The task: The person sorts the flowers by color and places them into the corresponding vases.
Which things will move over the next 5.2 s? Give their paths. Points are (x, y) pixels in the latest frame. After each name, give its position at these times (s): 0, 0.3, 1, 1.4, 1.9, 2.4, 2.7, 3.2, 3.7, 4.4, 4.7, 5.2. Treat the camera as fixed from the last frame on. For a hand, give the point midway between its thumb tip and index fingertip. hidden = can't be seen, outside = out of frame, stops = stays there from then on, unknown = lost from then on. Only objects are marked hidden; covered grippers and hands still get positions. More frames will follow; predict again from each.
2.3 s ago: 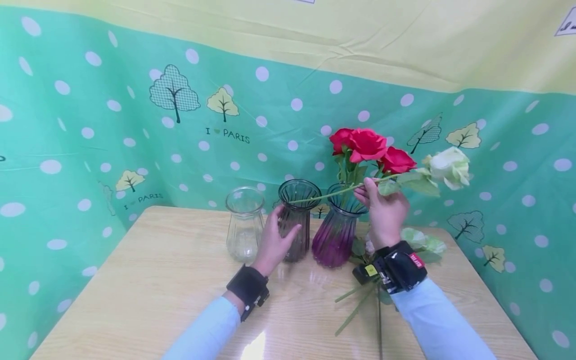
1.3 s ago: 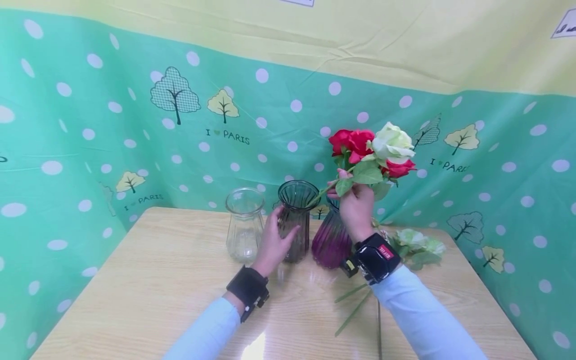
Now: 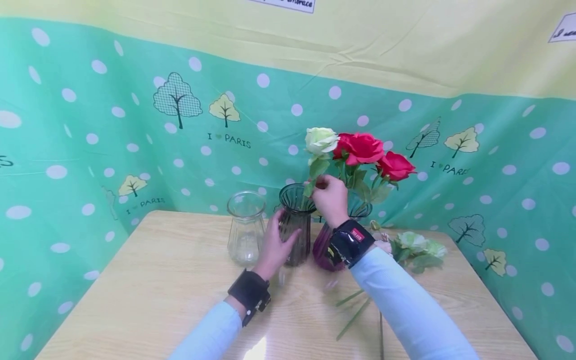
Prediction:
white rose: (317, 165) (304, 167) (299, 168) stops
white rose: (418, 258) (418, 258) (418, 258) (418, 258) (418, 258) (418, 258) (418, 258) (418, 258) (418, 258) (412, 254) (416, 254) (434, 250)
right hand: (304, 182) (298, 187) (292, 188) (294, 186) (310, 181) (358, 185) (398, 211) (412, 263) (406, 271) (402, 265) (406, 265) (427, 254)

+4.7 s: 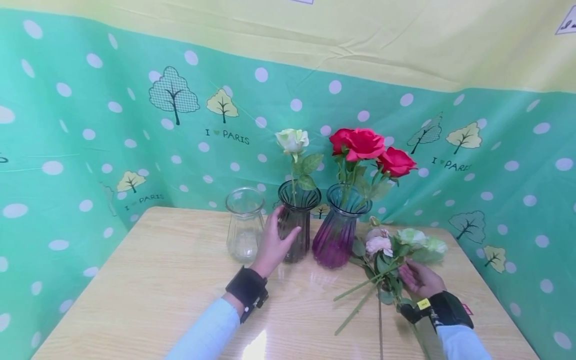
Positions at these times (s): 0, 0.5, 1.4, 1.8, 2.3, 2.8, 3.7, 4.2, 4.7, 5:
white rose: (416, 254) (432, 250) (438, 219) (439, 213) (440, 209) (433, 201) (428, 184) (413, 169) (388, 167) (381, 165)
right hand: (406, 263) (427, 252) (432, 216) (434, 210) (426, 204) (410, 197) (390, 184) (372, 177) (351, 178) (346, 179)

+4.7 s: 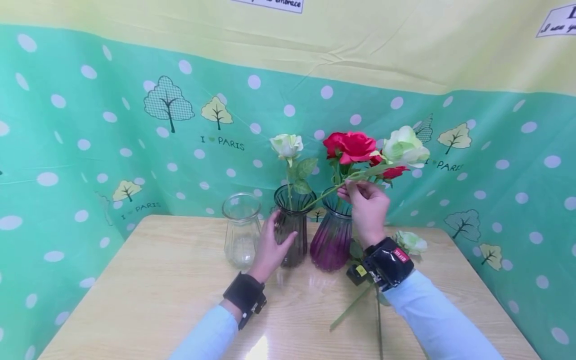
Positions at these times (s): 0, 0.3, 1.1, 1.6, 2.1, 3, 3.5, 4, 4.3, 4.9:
white rose: (380, 168) (373, 166) (338, 165) (315, 164) (307, 164) (311, 162) stops
right hand: (345, 180) (340, 181) (317, 184) (304, 189) (294, 185) (308, 186) (341, 194) (383, 213) (395, 236) (401, 261)

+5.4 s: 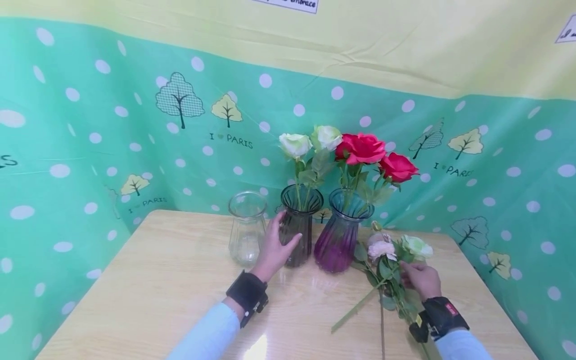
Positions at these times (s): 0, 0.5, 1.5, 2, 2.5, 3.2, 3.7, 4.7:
white rose: (401, 262) (409, 259) (454, 224) (452, 216) (448, 214) (441, 202) (434, 193) (398, 170)
right hand: (403, 269) (406, 263) (448, 219) (441, 212) (432, 211) (416, 199) (407, 193) (368, 179)

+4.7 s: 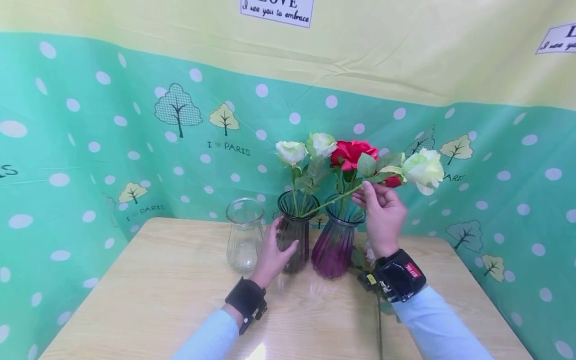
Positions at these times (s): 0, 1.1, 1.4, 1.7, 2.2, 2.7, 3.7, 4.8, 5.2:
white rose: (388, 175) (333, 177) (327, 178) (321, 179) (314, 178) (307, 175) (325, 180) stops
right hand: (362, 183) (316, 195) (314, 195) (311, 193) (306, 193) (302, 189) (340, 190) (401, 269) (384, 287)

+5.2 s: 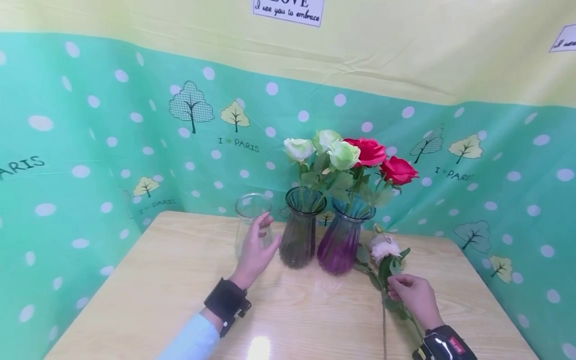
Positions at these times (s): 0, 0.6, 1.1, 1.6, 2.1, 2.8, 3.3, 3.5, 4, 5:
pale pink flower with brown stem: (383, 277) (383, 277) (383, 277) (383, 277) (375, 257) (377, 256) (377, 257) (375, 257) (373, 258) (364, 242)
left hand: (270, 226) (241, 226) stops
right hand: (389, 284) (386, 291) (383, 292) (375, 276) (377, 278) (379, 277) (378, 279) (377, 278) (368, 276) (372, 257)

